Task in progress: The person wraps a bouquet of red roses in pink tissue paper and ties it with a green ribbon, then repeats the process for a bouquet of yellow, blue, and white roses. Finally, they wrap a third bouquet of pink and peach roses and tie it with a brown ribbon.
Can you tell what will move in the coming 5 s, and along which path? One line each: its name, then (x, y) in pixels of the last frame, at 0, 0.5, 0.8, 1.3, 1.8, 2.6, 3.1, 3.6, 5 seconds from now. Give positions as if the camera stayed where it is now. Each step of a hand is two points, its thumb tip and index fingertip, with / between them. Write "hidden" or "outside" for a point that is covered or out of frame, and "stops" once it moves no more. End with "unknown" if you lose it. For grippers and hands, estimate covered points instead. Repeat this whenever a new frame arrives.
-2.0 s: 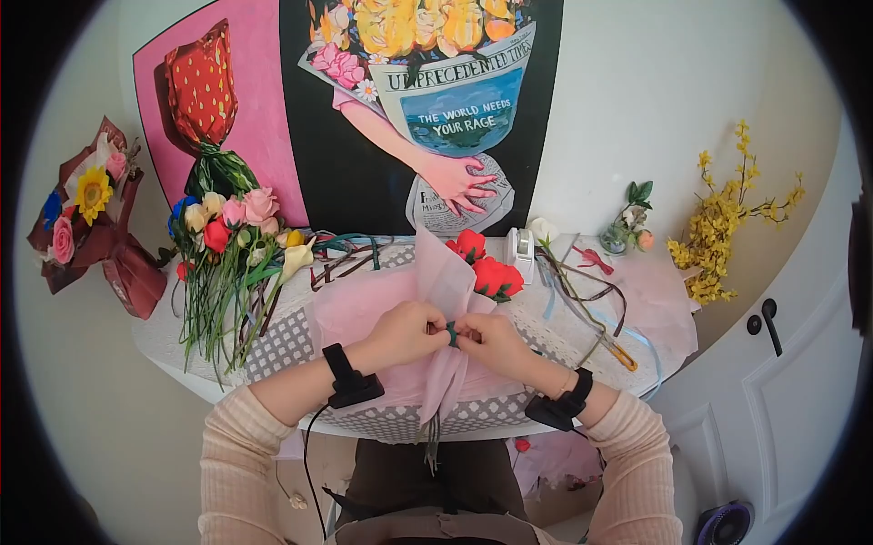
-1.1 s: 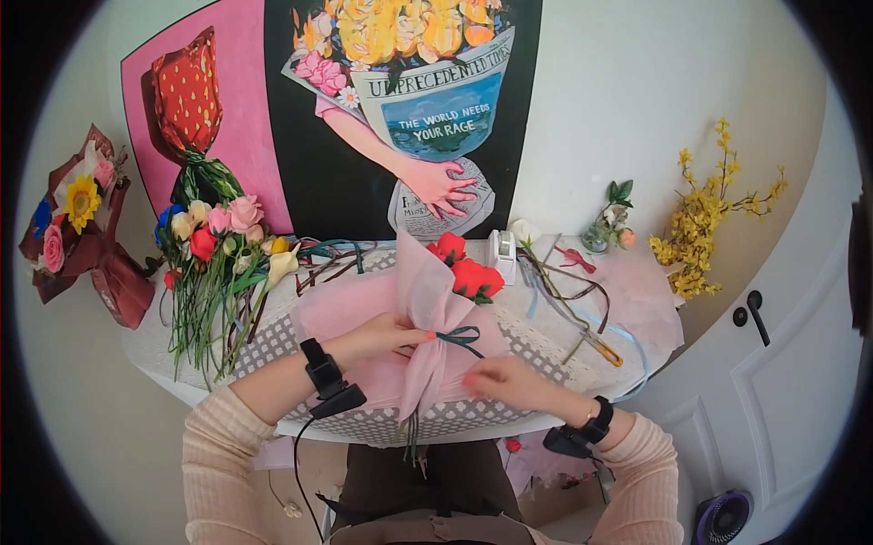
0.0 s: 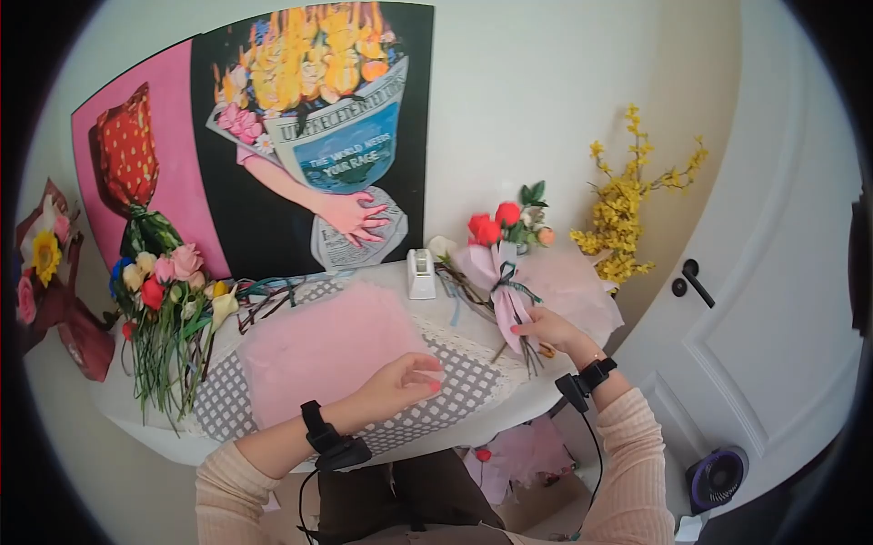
bunch of yellow, blue and white roses: (138, 290) (138, 290) (138, 290) (133, 296) (123, 281) (139, 234) (274, 291) (229, 258) (298, 322)
pink tissue paper sheet: (331, 352) (331, 352) (331, 352) (331, 352) (331, 352) (331, 352) (331, 352) (343, 367) (360, 369)
left hand: (435, 390)/(436, 368) (219, 407)/(216, 384) (146, 374)/(133, 363) (143, 354)/(136, 355) (124, 335)/(121, 336) (165, 309)/(173, 307) (291, 363)/(296, 364) (245, 346)/(252, 346) (361, 379)/(359, 375)
right hand: (513, 332)/(511, 328) (546, 326)/(555, 297) (510, 343)/(515, 311) (499, 352)/(502, 323) (492, 349)/(492, 323) (455, 365)/(453, 336) (408, 386)/(396, 374) (447, 380)/(440, 372) (413, 309)/(412, 308)

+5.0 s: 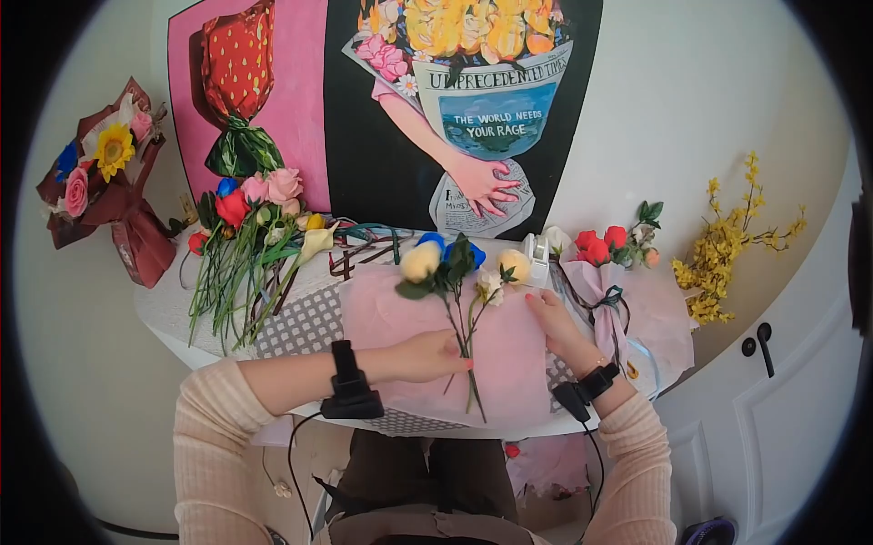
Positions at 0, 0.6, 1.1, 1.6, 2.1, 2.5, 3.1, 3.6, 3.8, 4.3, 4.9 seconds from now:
bunch of yellow, blue and white roses: (458, 289) (463, 290) (480, 282) (480, 282) (480, 282) (480, 282) (500, 260) (502, 257) (492, 260) (505, 256) (506, 255)
pink tissue paper sheet: (450, 341) (443, 351) (445, 349) (449, 352) (474, 347) (465, 346) (474, 337) stops
left hand: (469, 357)/(462, 351) (418, 294)/(418, 285) (378, 298)/(378, 285) (402, 323)/(399, 329) (474, 300)/(473, 307) (471, 303)/(470, 311) (510, 308)/(511, 311) (486, 323)/(477, 302) (457, 299)/(441, 285) (443, 283)/(442, 282) (446, 273)/(435, 283)
right hand: (528, 295)/(525, 294) (532, 326)/(525, 313) (543, 337)/(533, 320) (544, 343)/(530, 326) (491, 334)/(482, 319) (475, 343)/(463, 322) (502, 285)/(472, 300) (496, 308)/(483, 313) (495, 304)/(481, 310) (505, 312)/(491, 312) (521, 326)/(504, 311)

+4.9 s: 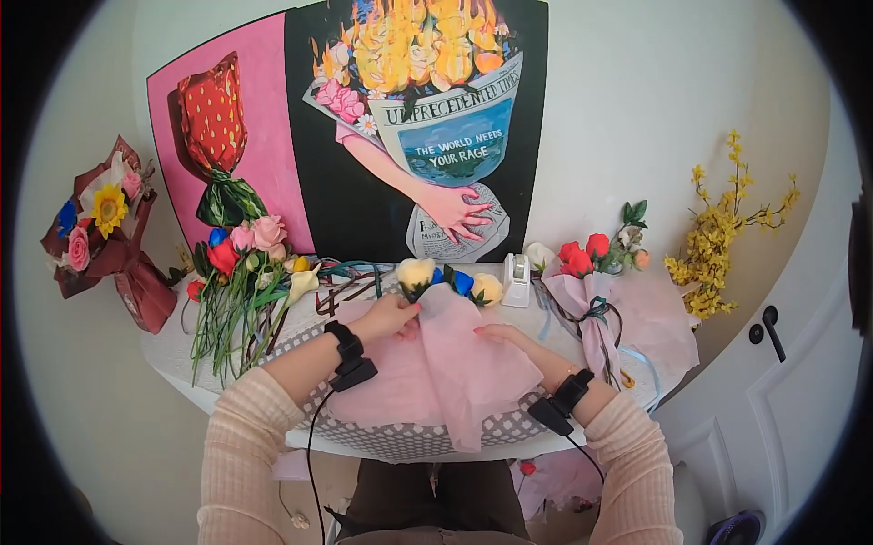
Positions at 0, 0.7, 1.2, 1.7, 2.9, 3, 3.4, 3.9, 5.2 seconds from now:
bunch of yellow, blue and white roses: (450, 286) (447, 292) (445, 209) (398, 188) (368, 187) (368, 183) (352, 185) (375, 179) (382, 181)
pink tissue paper sheet: (464, 360) (472, 363) (464, 325) (416, 293) (408, 290) (408, 288) (402, 286) (413, 293) (407, 299)
left hand: (421, 304)/(414, 314) (460, 340)/(460, 330) (448, 296)/(452, 270) (403, 271)/(403, 246) (403, 285)/(402, 262) (405, 284)/(401, 261) (406, 288)/(399, 260) (410, 290)/(410, 270) (388, 279)/(409, 278)
right hand: (495, 350)/(477, 336) (483, 332)/(471, 339) (482, 291)/(477, 293) (417, 256)/(411, 251) (417, 250)/(415, 252) (417, 250)/(413, 258) (414, 251)/(401, 246) (416, 244)/(409, 245) (410, 261)/(401, 255)

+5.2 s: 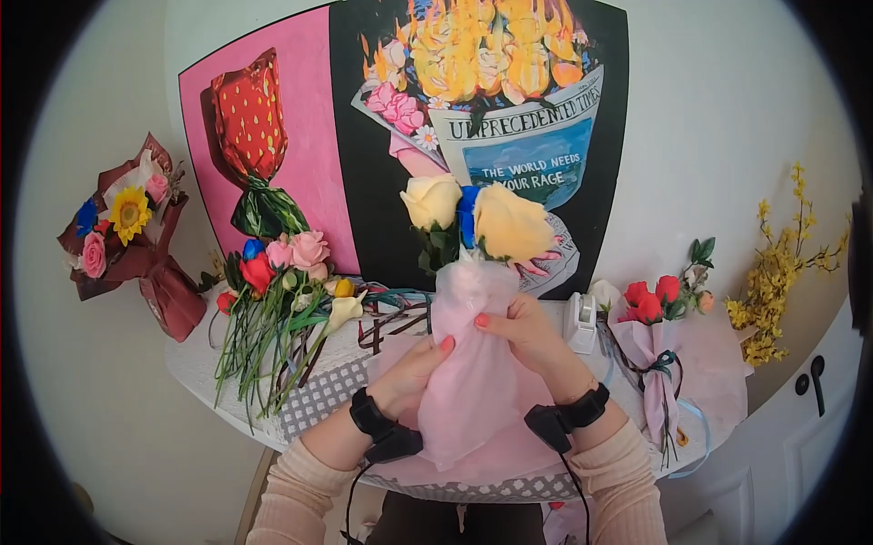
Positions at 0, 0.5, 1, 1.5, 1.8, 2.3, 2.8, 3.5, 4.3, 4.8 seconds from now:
bunch of yellow, blue and white roses: (471, 238) (473, 242) (513, 223) (520, 232) (506, 223) (504, 231) (539, 227) (566, 236) (583, 227) (544, 206)
pink tissue paper sheet: (471, 357) (470, 361) (480, 332) (476, 335) (483, 343) (485, 352) (487, 314) (498, 340) (499, 354) (495, 362)
left hand: (450, 333)/(472, 328) (446, 356)/(486, 344) (463, 329)/(472, 323) (468, 336)/(472, 319) (466, 340)/(483, 337) (466, 336)/(492, 344) (481, 344)/(469, 326) (492, 378)/(505, 367) (486, 385)/(494, 371) (489, 361)/(494, 371)
right hand: (478, 315)/(468, 305) (474, 325)/(453, 302) (488, 294)/(494, 295) (491, 297)/(481, 289) (502, 284)/(486, 282) (496, 299)/(475, 297) (505, 289)/(510, 294) (519, 296)/(478, 285) (538, 308)/(512, 251) (522, 282)/(497, 271)

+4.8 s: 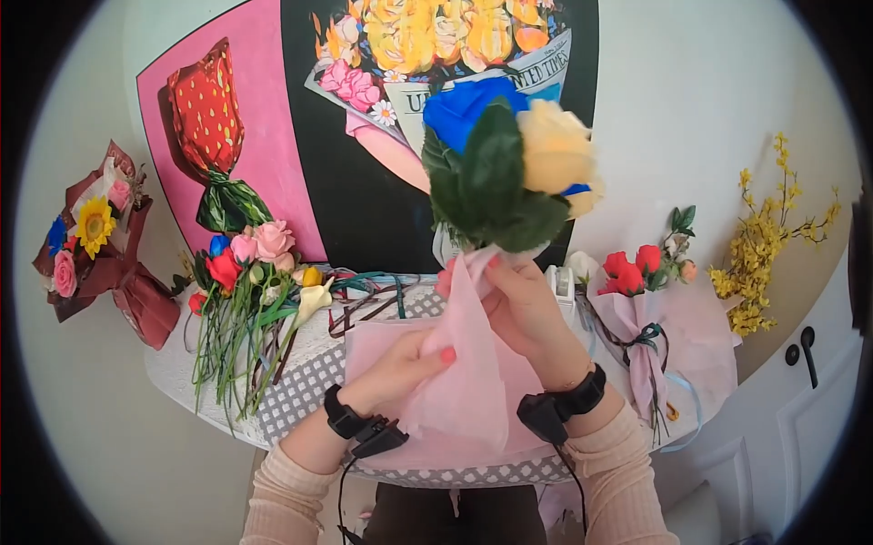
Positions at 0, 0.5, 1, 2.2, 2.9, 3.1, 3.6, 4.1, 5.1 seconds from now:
bunch of yellow, blue and white roses: (507, 174) (515, 192) (524, 202) (538, 209) (533, 216) (508, 201) (524, 214) (525, 185) (647, 271)
pink tissue paper sheet: (464, 347) (459, 297) (464, 336) (474, 331) (466, 308) (455, 308) (465, 307) (467, 286) (501, 326)
left hand: (458, 347)/(465, 357) (455, 331)/(446, 320) (458, 354)/(470, 340) (467, 380)/(482, 369) (452, 350)/(445, 318) (457, 350)/(450, 323) (459, 347)/(451, 332) (454, 345)/(454, 339) (456, 354)/(443, 333)
right hand: (487, 259)/(459, 248) (479, 255)/(464, 240) (498, 276)/(458, 233) (510, 274)/(473, 261) (480, 255)/(479, 264) (476, 276)/(466, 240) (476, 259)/(472, 248) (503, 265)/(469, 223) (554, 270)/(538, 265)

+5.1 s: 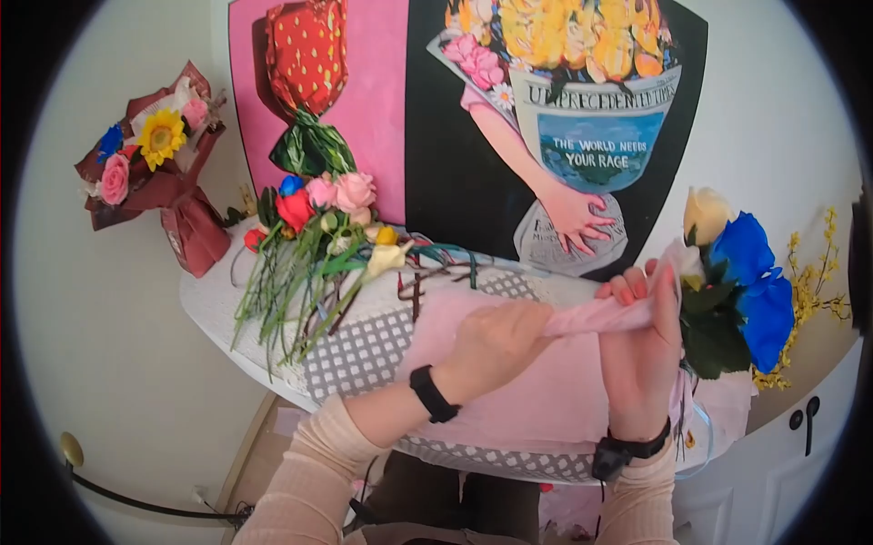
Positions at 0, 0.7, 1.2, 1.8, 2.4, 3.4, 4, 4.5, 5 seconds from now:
bunch of yellow, blue and white roses: (730, 293) (272, 114) (361, 86) (452, 113) (580, 165) (632, 527) (582, 243) (818, 373) (629, 448)
pink tissue paper sheet: (607, 316) (330, 190) (385, 185) (462, 215) (516, 238) (552, 484) (486, 257) (643, 354) (512, 378)
green ribbon with lettering: (447, 256) (463, 261) (489, 197) (542, 284) (594, 289) (607, 382) (481, 328) (569, 381) (490, 339)
left hand: (547, 336)/(545, 314) (360, 209)/(371, 227) (403, 214)/(415, 224) (462, 246)/(481, 238) (503, 275)/(506, 279) (468, 456)/(468, 437) (429, 285)/(411, 277) (493, 373)/(490, 354) (494, 388)/(483, 375)
right hand: (669, 275)/(656, 268) (476, 270)/(491, 270) (504, 180)/(504, 185) (562, 324)/(566, 324) (692, 324)/(693, 323) (750, 250)/(757, 250) (548, 482)/(550, 474) (683, 275)/(690, 281) (605, 453)/(601, 442)

